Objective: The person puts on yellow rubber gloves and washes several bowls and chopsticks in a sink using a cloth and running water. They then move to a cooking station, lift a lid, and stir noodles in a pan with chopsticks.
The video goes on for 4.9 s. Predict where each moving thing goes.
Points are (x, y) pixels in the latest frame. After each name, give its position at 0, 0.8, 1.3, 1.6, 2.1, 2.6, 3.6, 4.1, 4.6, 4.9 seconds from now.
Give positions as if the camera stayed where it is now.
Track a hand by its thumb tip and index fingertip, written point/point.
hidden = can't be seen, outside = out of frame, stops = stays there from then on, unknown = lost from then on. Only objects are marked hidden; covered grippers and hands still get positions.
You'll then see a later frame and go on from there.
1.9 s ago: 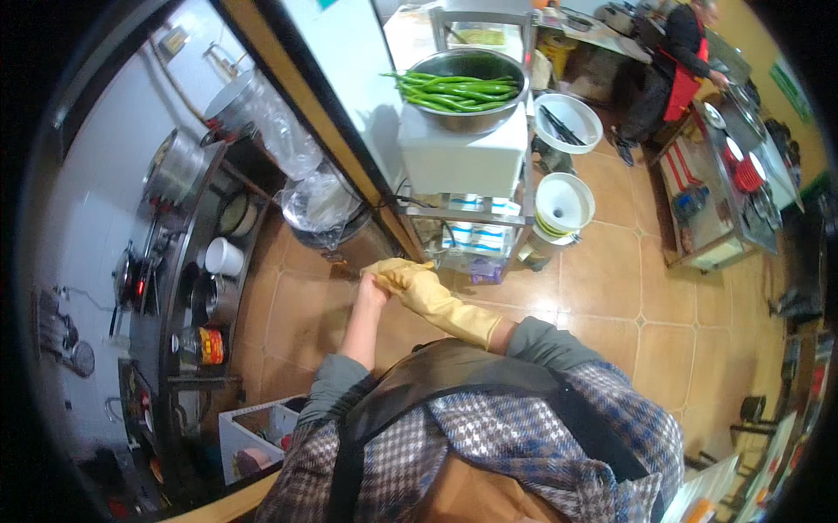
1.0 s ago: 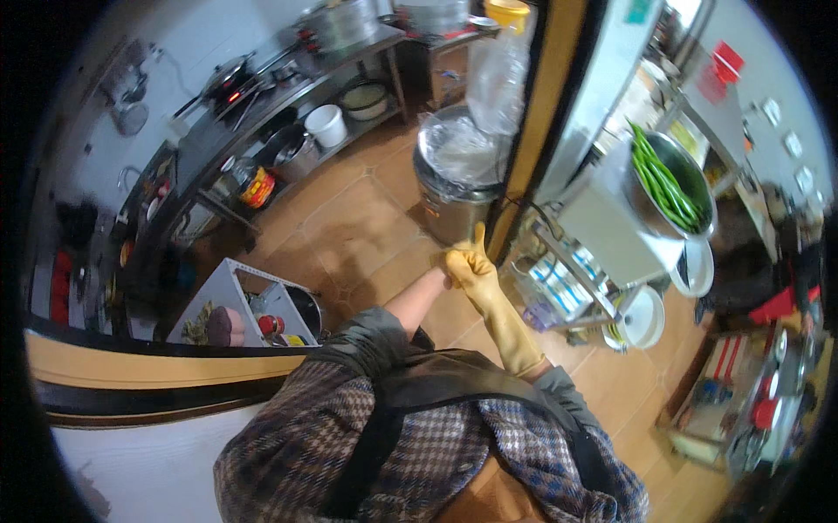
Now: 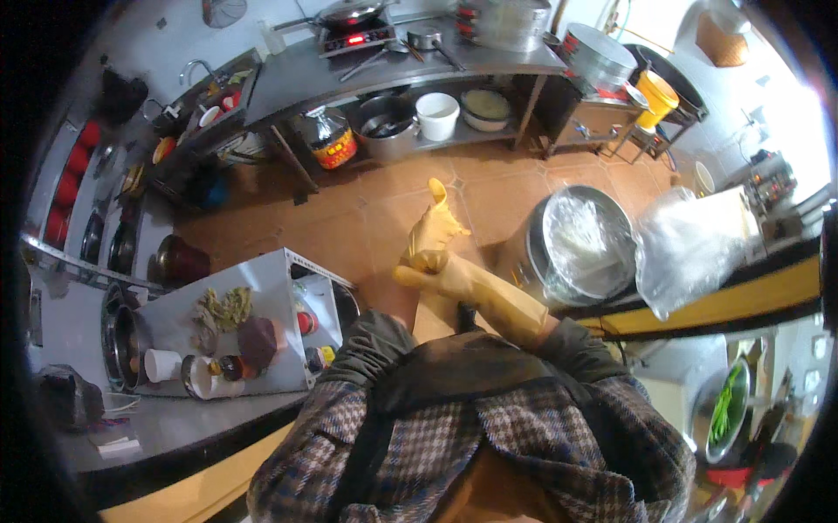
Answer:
left hand: (449, 213)/(453, 218) (324, 133)/(340, 126) (280, 99)/(293, 100) (260, 126)/(269, 125) (177, 172)/(191, 166) (174, 149)/(186, 138) (210, 98)/(207, 96) (176, 76)/(176, 73) unknown
right hand: (402, 275)/(418, 286) (330, 181)/(328, 188) (278, 78)/(283, 89) (243, 99)/(248, 110) (191, 161)/(201, 168) (186, 128)/(194, 136) (210, 124)/(213, 128) (228, 114)/(231, 114) (228, 105)/(232, 106) (242, 103)/(248, 107)

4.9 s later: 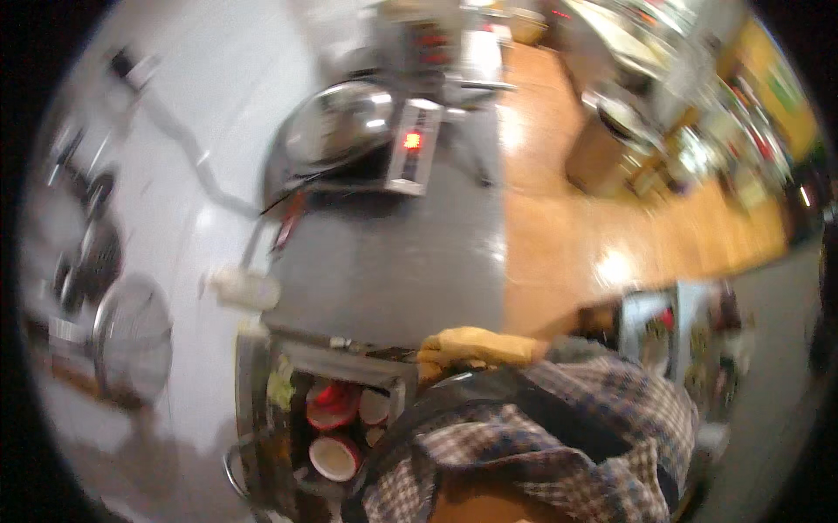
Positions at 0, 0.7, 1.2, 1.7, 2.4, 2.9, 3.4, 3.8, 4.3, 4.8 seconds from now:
grey dishcloth: (691, 372) (691, 372) hidden hidden (439, 259) (336, 320) (257, 301) (253, 304) (277, 308) (346, 433)
left hand: (279, 320)/(263, 302) (316, 302)/(308, 287) (429, 407)/(422, 404) (418, 436)/(416, 431) (365, 463)/(364, 458) (328, 402)/(317, 396) (237, 248)/(235, 259) (228, 251)/(231, 258) (226, 363)/(236, 343) (345, 473)/(340, 456)
right hand: (428, 364)/(426, 359) (561, 390)/(560, 388) (706, 356)/(712, 355) (694, 309)/(698, 296) (420, 262)/(431, 234) (319, 339)/(300, 329) (238, 277)/(231, 287) (246, 269)/(231, 280) (260, 292)/(256, 309) (314, 436)/(317, 433)

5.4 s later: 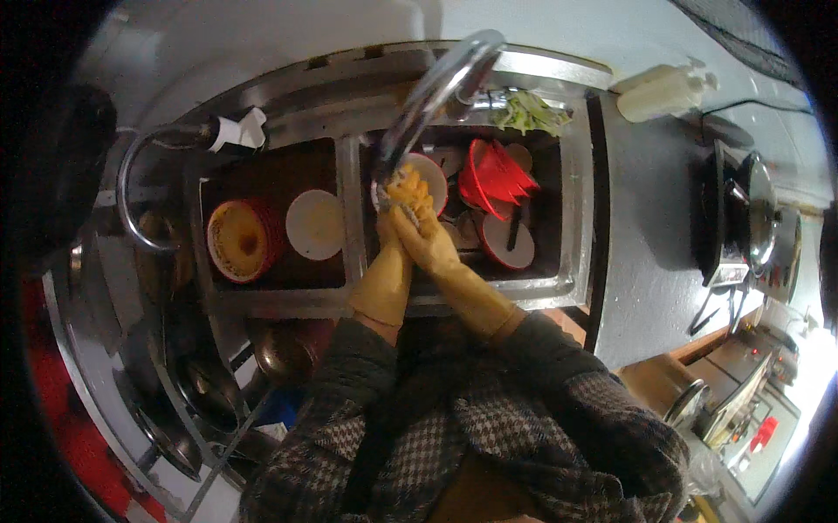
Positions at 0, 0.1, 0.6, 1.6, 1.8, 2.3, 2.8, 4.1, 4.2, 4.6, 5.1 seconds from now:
grey dishcloth: (407, 213) (403, 184) (461, 188) (549, 235) (549, 242) (570, 242) (582, 244) (506, 132) stops
large red bowl with white inside: (482, 182) (482, 182) (482, 182) (442, 164) (280, 215) (304, 207) stops
small red bowl with white inside: (507, 241) (507, 241) (507, 241) (507, 241) (507, 241) (507, 241) (507, 241) (398, 201) (400, 202) (404, 203) (408, 203)
small red bowl with white inside: (511, 169) (511, 169) (511, 169) (511, 169) (511, 169) (515, 187) (514, 205) (465, 223) stops
left hand: (409, 184)/(422, 172) (412, 182)/(431, 171) (435, 175)/(460, 165) (462, 203)/(425, 160) (269, 236)/(258, 232) (499, 200)/(505, 182) (506, 215)/(489, 204) (347, 175)/(364, 164) (346, 176)/(363, 169) (353, 172)/(375, 168) (359, 174)/(381, 174)
right hand: (400, 208)/(404, 180) (415, 205)/(416, 175) (462, 212)/(463, 179) (579, 224)/(552, 214) (585, 231)/(553, 214) (600, 244)/(570, 225) (615, 239)/(586, 217) (482, 75)/(497, 97) (489, 72)/(500, 96) (491, 74)/(503, 99) (484, 128)/(490, 131)

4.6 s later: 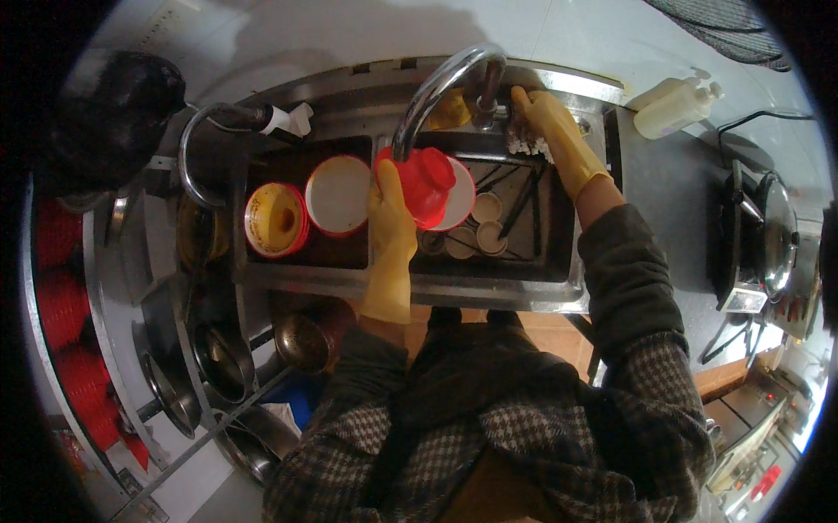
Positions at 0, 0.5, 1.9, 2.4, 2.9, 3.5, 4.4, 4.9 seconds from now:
grey dishcloth: (526, 135) (521, 138) (441, 137) (409, 215) (504, 198) (453, 157) (440, 126) (420, 215)
small red bowl with white inside: (419, 186) (423, 186) (437, 192) (414, 240) (499, 189) (518, 253) stops
small red bowl with white inside: (454, 194) (454, 194) (454, 194) (454, 194) (437, 200) (423, 192) (427, 198) (411, 231)
left hand: (382, 161)/(403, 162) (388, 165)/(408, 169) (392, 152)/(410, 156) (415, 181)/(432, 189) (444, 187)/(432, 172) (397, 157)/(422, 160) (390, 155)/(416, 154) (412, 171)/(426, 172)
right hand: (513, 89)/(525, 113) (501, 136)/(509, 140) (425, 146)/(423, 135) (444, 238)/(432, 234) (500, 229)/(496, 216) (432, 207)/(434, 175) (436, 138)/(432, 136) (437, 230)/(424, 214)

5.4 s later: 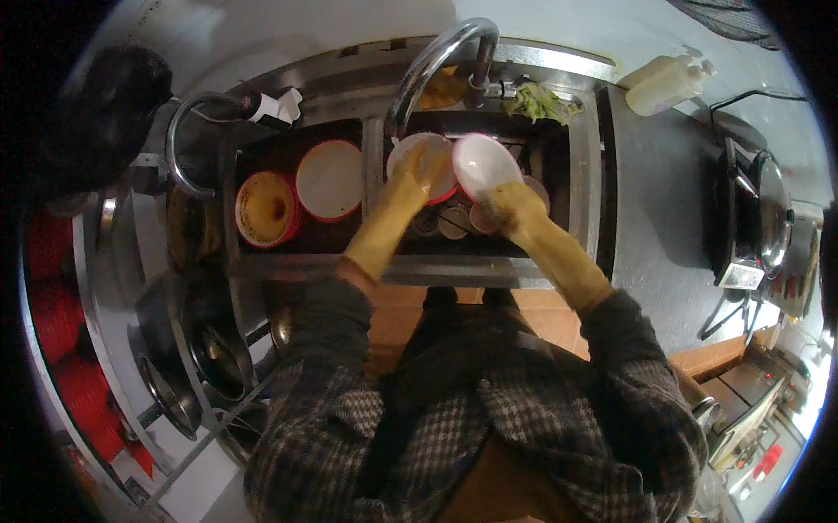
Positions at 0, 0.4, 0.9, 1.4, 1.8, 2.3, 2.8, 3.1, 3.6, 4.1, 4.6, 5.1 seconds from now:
grey dishcloth: (491, 207) (514, 179) (422, 175) (428, 124) (434, 104) (416, 164) (492, 184) (518, 214) (480, 179) (425, 134) (428, 108) (430, 201)
small red bowl with white inside: (486, 167) (524, 201) (524, 201) (524, 201) (524, 201) (524, 201) (524, 201) hidden hidden hidden hidden hidden
small red bowl with white inside: (420, 166) (427, 161) (416, 165) (407, 145) (430, 159) (410, 182) (481, 163) (520, 203) stops
small red bowl with white inside: hidden hidden hidden hidden hidden hidden (430, 171) (427, 167) (414, 169) (406, 158) (419, 158) (402, 119)
left hand: (441, 161)/(432, 147) (439, 159)/(434, 155) (376, 134)/(397, 130) (357, 149)/(392, 133) (382, 124)/(412, 117) (390, 135)/(413, 149) (415, 135)/(430, 141) (451, 182)/(441, 171) (390, 145)/(408, 134) (360, 133)/(393, 120) (387, 130)/(409, 117) (396, 119)/(411, 119)
right hand: (498, 213)/(494, 205) (493, 190)/(505, 178) (404, 132)/(405, 123) (403, 170)/(394, 147) (435, 109)/(425, 101) (439, 191)/(415, 175) (494, 210)/(486, 198) (513, 217)/(519, 212) (405, 137)/(403, 127) (423, 161)/(421, 125) (441, 129)/(446, 103) (410, 153)/(403, 148)

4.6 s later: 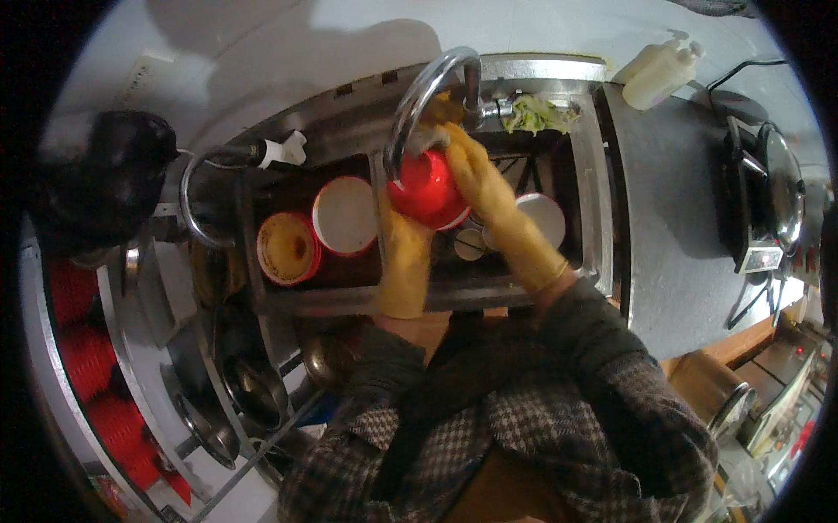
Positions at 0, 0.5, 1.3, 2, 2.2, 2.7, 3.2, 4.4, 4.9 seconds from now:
grey dishcloth: (427, 139) (440, 231) (493, 221) (433, 172) (429, 175) (419, 182) (415, 175) (430, 188) (498, 182)
small red bowl with white inside: (426, 188) (404, 153) (475, 193) (540, 224) stops
small red bowl with white inside: hidden hidden (429, 201) (437, 184) (418, 191) (406, 198) (418, 186) (452, 197) (483, 195)
left hand: (391, 164)/(412, 147) (399, 151)/(414, 148) (419, 162)/(442, 174) (404, 173)/(418, 169) (390, 176)/(409, 171) (366, 177)/(388, 169) (364, 173)/(383, 167) (394, 182)/(434, 175) (472, 192)/(460, 175)
right hand: (443, 157)/(444, 130) (414, 187)/(407, 183) (493, 236)/(487, 231) (436, 199)/(431, 181) (409, 169)/(403, 160) (415, 188)/(417, 167) (423, 194)/(423, 170) (418, 226)/(420, 208) (489, 201)/(496, 200)

